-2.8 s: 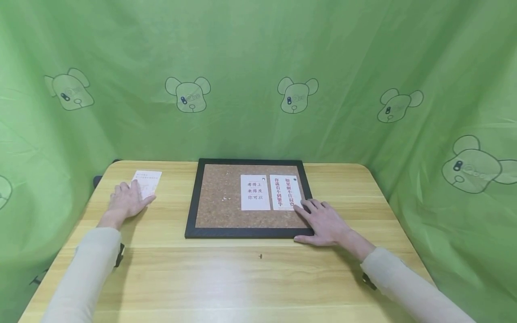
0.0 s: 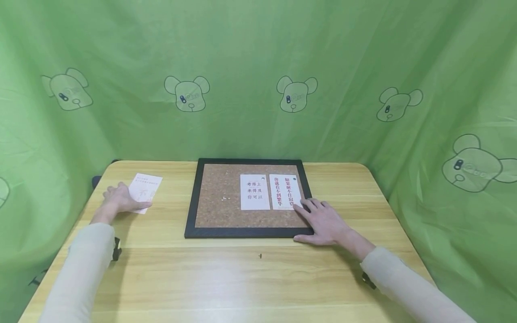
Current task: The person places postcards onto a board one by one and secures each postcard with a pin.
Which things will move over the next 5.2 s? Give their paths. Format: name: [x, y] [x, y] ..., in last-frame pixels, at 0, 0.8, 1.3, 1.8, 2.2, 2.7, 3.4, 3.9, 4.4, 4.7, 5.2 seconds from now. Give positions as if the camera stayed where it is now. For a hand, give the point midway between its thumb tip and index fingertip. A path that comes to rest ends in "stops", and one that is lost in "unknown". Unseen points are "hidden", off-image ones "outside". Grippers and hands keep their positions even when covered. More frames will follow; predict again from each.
white postcard with faint print: [142, 192] [144, 189] [147, 188] [149, 187] [151, 186] [155, 185] [163, 183] [169, 181] [177, 181] [180, 181] [187, 183]
left hand: [150, 196] [154, 194] [157, 193] [159, 192] [160, 191] [164, 191] [171, 187] [178, 185] [184, 185] [188, 185] [195, 188]

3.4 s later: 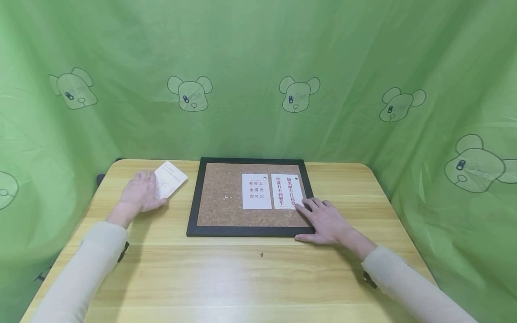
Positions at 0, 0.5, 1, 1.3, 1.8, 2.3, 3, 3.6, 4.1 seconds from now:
white postcard with faint print: [166, 181] [172, 179] [180, 179] [183, 180] [190, 182] [199, 184] [211, 187] [214, 188] [217, 189]
left hand: [174, 186] [180, 184] [187, 184] [191, 184] [198, 187] [208, 188] [220, 192] [223, 193] [226, 194]

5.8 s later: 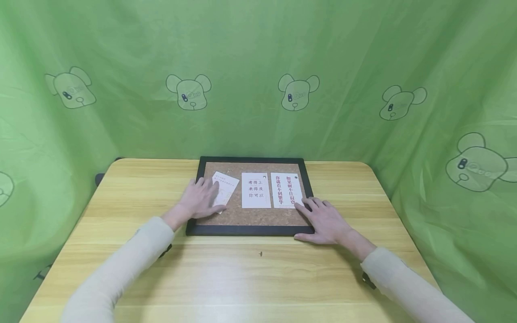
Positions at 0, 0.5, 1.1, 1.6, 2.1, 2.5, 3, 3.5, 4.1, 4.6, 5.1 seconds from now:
left hand: [235, 196] [235, 194] [235, 195] [238, 193] [240, 192] stops

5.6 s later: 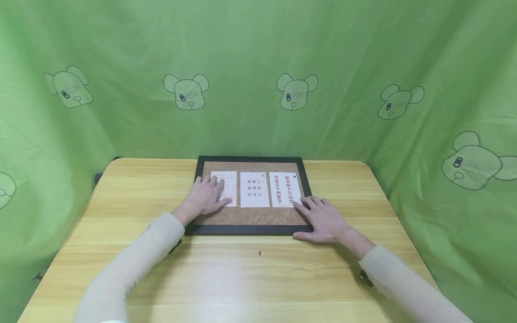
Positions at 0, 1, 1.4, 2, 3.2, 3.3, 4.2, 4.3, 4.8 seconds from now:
right hand: [304, 217] [294, 223] [288, 230] [281, 244] [273, 253] [273, 253] [271, 253] stops

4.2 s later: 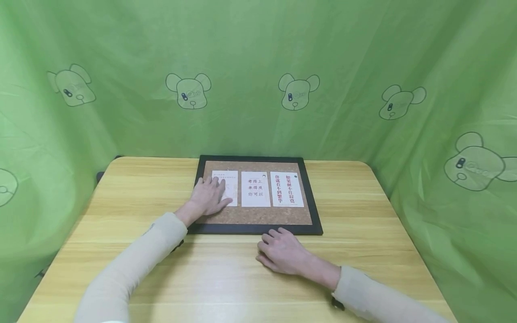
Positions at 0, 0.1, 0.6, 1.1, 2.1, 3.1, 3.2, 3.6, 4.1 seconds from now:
small dark pushpin: [259, 252] [259, 252] hidden hidden hidden hidden hidden [252, 206] [250, 195]
right hand: [272, 252] [271, 252] [269, 250] [269, 247] [268, 236] [269, 212] [269, 210] [267, 203] [265, 194]

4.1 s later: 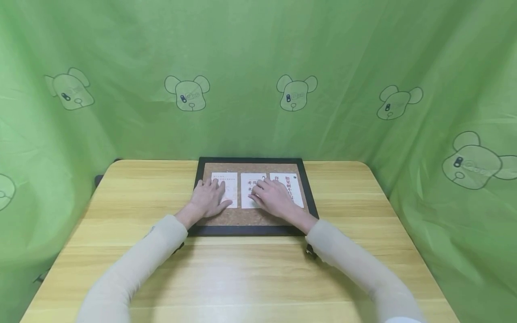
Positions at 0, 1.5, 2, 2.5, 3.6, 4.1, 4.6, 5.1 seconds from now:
small dark pushpin: [250, 196] [242, 181] [241, 180] [236, 177] stops
right hand: [264, 195] [257, 180] [255, 175] [250, 174] [243, 174] stops

